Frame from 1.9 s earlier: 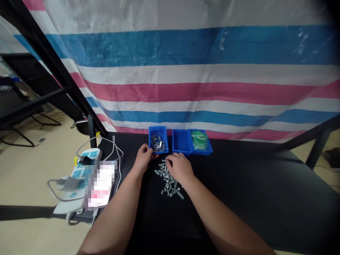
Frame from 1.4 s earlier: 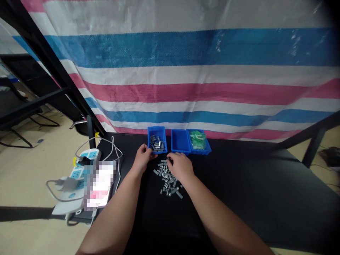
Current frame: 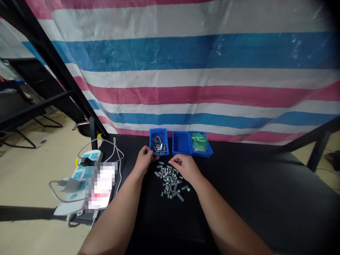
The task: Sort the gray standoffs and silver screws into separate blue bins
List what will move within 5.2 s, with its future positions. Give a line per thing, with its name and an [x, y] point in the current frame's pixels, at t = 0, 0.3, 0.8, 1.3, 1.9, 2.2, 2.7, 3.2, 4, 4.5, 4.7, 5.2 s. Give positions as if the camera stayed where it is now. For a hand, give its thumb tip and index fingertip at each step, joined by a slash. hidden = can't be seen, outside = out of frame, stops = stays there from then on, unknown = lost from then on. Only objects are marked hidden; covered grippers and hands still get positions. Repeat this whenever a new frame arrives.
gray standoff: hidden hidden hidden hidden hidden hidden hidden hidden hidden hidden [156, 176] [163, 157]
right hand: [170, 161]/[171, 164] [170, 167]/[170, 165] [172, 166]/[169, 165] [166, 169]/[164, 161] [163, 163]/[158, 162] [166, 164]/[159, 166] [167, 169]/[167, 170] [168, 166]/[163, 163] [168, 169]/[168, 166] [158, 179]/[157, 173] [157, 176]/[156, 175] [167, 164]/[167, 160]

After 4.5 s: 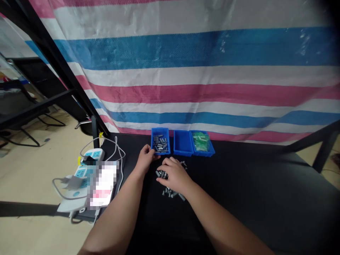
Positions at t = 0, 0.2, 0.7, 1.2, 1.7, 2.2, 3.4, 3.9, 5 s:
gray standoff: hidden [157, 175] [165, 156] hidden hidden hidden hidden hidden hidden
right hand: [159, 178]/[158, 172] [158, 175]/[157, 174] [169, 164]/[168, 159] [165, 179]/[162, 176] [166, 169]/[165, 167] [171, 160]/[170, 156] [172, 162]/[172, 156] [181, 184]/[178, 182] [171, 160]/[170, 154]

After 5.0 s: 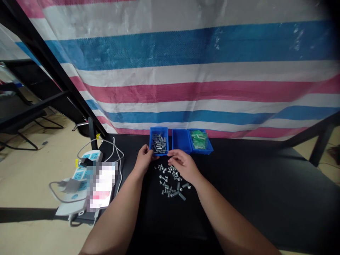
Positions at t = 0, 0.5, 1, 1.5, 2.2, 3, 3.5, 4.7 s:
right hand: [169, 159]/[168, 153] [185, 184]/[179, 184] [176, 181]/[174, 181] [175, 179]/[172, 178] [172, 167]/[172, 165] [186, 175]/[183, 175] [178, 185]/[174, 185] [180, 198]/[182, 188]

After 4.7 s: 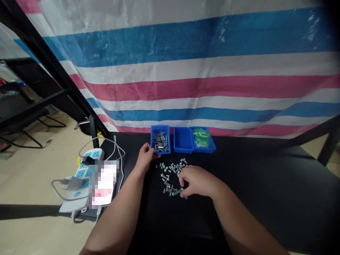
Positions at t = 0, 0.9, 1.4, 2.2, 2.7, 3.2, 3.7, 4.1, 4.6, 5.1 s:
gray standoff: [184, 194] [184, 194] [184, 194] [181, 170] hidden hidden hidden hidden hidden hidden
left hand: [156, 149]/[150, 151] [156, 149]/[150, 151] [156, 149]/[150, 151] [156, 149]/[150, 151] [156, 149]/[150, 151] [154, 147]/[150, 149] [149, 145]/[145, 148] [153, 146]/[149, 148] [153, 162]/[154, 157] [160, 150]/[161, 148]
right hand: [182, 196]/[183, 187] [172, 176]/[171, 175] [177, 174]/[178, 172] [179, 174]/[178, 175] [172, 160]/[174, 156] [188, 153]/[188, 154] [186, 157]/[184, 148] [186, 156]/[186, 150] [189, 185]/[191, 184] [195, 158]/[194, 154]

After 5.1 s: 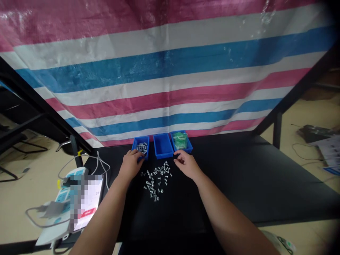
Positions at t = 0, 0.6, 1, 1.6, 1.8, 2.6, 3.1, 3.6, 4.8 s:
blue bin of gray standoffs: [141, 147] [140, 148] [140, 147] [123, 149] [122, 152] stops
nearly empty blue bin: [163, 145] [163, 145] [163, 145] [163, 145] [159, 147] [154, 149] [151, 146] stops
left hand: [143, 158]/[145, 156] [158, 158]/[160, 154] [145, 157]/[143, 155] [133, 155]/[133, 153] [149, 156]/[147, 151] [149, 159]/[146, 157] stops
right hand: [175, 160]/[174, 157] [170, 161]/[171, 159] [172, 160]/[172, 158] [169, 158]/[168, 153] [167, 159]/[166, 155] [171, 179]/[171, 176] [169, 172]/[170, 172] [169, 166]/[169, 163] [167, 172]/[168, 170]

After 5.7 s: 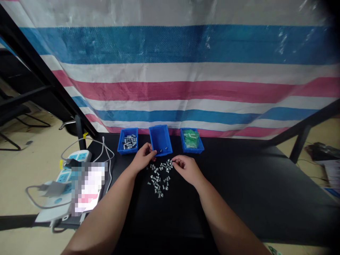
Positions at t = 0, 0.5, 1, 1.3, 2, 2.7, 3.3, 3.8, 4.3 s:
right hand: [173, 163]/[171, 162] [175, 168]/[173, 167] [174, 165]/[173, 162] [175, 169]/[173, 166] [175, 170]/[174, 171] [175, 173]/[176, 171] [170, 171]/[167, 169] [171, 173]/[171, 174] [171, 166]/[170, 163]

